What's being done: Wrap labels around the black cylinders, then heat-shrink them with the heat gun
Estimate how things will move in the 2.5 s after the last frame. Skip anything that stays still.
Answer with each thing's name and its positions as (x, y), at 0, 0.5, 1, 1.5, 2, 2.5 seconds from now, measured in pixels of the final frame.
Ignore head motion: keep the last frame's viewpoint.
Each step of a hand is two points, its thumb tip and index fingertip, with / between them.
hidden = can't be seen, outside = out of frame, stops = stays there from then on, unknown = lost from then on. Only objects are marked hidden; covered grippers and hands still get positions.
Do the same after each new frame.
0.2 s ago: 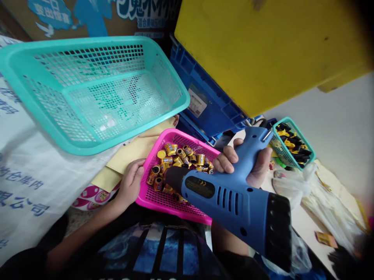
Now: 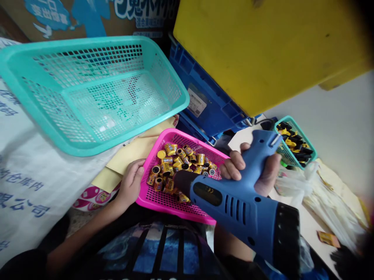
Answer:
blue heat gun: (243, 205) (260, 225) (260, 219) (281, 226) (294, 222) (261, 196)
pink plastic basket: (178, 176) (185, 175) (185, 178) (198, 183) (198, 183) (186, 182)
pile of yellow-labeled black cylinders: (177, 168) (177, 168) (177, 168) (186, 173) (190, 186) (180, 184)
left hand: (142, 167)/(146, 162) (142, 166)/(145, 161) (141, 164)/(143, 161) (175, 164)/(178, 155) (185, 187)/(190, 172) (154, 159)/(154, 152)
right hand: (281, 156)/(247, 148) (306, 185)/(269, 168) (302, 182)/(270, 169) (348, 212)/(311, 190) (364, 200)/(322, 178) (315, 165)/(279, 153)

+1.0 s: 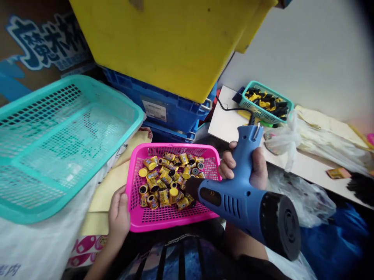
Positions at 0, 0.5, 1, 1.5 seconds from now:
blue heat gun: (238, 198) (260, 195) (269, 186) (230, 176)
pink plastic basket: (174, 185) (183, 186) (183, 186) (176, 188)
pile of yellow-labeled black cylinders: (169, 181) (176, 180) (185, 189) (174, 192)
left hand: (124, 193)/(128, 188) (156, 178)/(157, 167) (177, 194)/(178, 177) (137, 182)/(137, 174)
right hand: (258, 146)/(232, 145) (305, 156)/(273, 148) (312, 139)/(275, 134) (259, 127)/(229, 128)

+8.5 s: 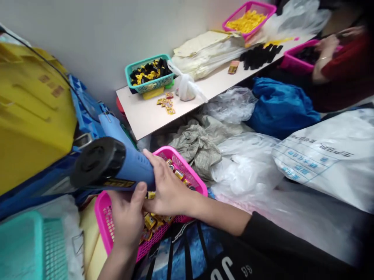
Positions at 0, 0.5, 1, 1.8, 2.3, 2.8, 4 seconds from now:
blue heat gun: (126, 163) (192, 138) (197, 144) (196, 145) (192, 141) (176, 145) (155, 150)
pink plastic basket: (153, 216) (153, 216) (153, 216) (142, 205) (137, 207) (132, 209) (119, 221)
pile of yellow-labeled black cylinders: (153, 221) (154, 198) (154, 194) (153, 201) stops
right hand: (137, 201)/(142, 152) (184, 164)/(189, 142) (192, 166)/(192, 144) (191, 166)/(194, 137) (181, 162)/(186, 138) (167, 166)/(172, 141) (151, 172)/(154, 153)

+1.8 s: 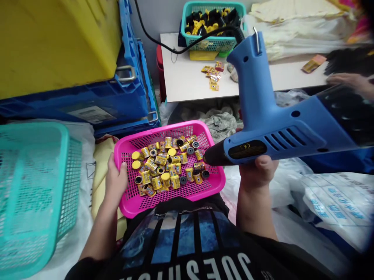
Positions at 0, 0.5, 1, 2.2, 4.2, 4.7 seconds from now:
blue heat gun: (270, 134) (269, 127) (245, 122) (210, 118) hidden (240, 140)
pink plastic basket: (168, 167) (168, 167) (164, 168) (161, 171) (161, 170) (168, 167)
left hand: (126, 162)/(114, 152) (129, 162)/(114, 153) (129, 162)/(114, 153) (120, 162)/(115, 154) stops
right hand: (257, 155)/(264, 124) (243, 145)/(251, 120) (222, 141)/(232, 116) (196, 140)/(201, 121) unknown

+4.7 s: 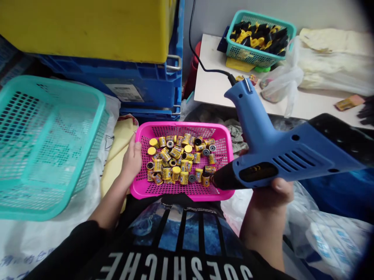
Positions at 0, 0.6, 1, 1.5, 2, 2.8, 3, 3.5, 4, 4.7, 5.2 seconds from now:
blue heat gun: (276, 154) (281, 160) (285, 160) (290, 158) (281, 146) (306, 144) (301, 151) (297, 163) (284, 153) (272, 131) (264, 130)
left hand: (138, 142)/(135, 134) (139, 141)/(137, 133) (140, 141)/(136, 133) (140, 141)/(137, 133) (140, 141)/(136, 133) (212, 156)/(213, 147) (202, 161)/(206, 160) (194, 179)/(200, 179) (178, 166)/(180, 165) (193, 181)/(197, 168) (152, 154)/(158, 150)
right hand: (270, 177)/(272, 145) (267, 180)/(285, 153) (267, 176)/(285, 150) (263, 170)/(284, 151) (258, 159)/(279, 141) (280, 156)/(305, 143) (277, 163)/(295, 150) (272, 176)/(290, 157) (271, 170)/(276, 149) (256, 146)/(265, 130) (243, 145)/(262, 129)

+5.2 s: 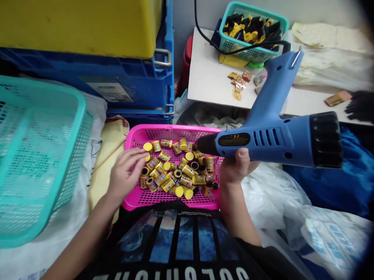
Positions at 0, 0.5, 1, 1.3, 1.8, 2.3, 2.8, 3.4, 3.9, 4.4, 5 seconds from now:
blue heat gun: (263, 132) (256, 123) (247, 126) (228, 123) (220, 130) (268, 132) (256, 138) (258, 134) (269, 139) (260, 141) (248, 144)
left hand: (144, 160)/(150, 156) (134, 155)/(135, 150) (135, 153)/(136, 150) (137, 153)/(139, 149) (139, 153)/(135, 141) (164, 147)/(165, 138) (143, 144)/(145, 138) (161, 148)/(166, 143) (172, 149)/(179, 146) (164, 148)/(170, 140) (136, 145)/(130, 133)
right hand: (241, 149)/(260, 131) (240, 141)/(251, 123) (227, 145)/(242, 124) (209, 141)/(222, 120) (203, 148)/(211, 128) (250, 150)/(262, 128) (241, 154)/(249, 131) (243, 147)/(254, 131) (255, 152)/(265, 136) (246, 157)/(257, 137) (235, 161)/(246, 139)

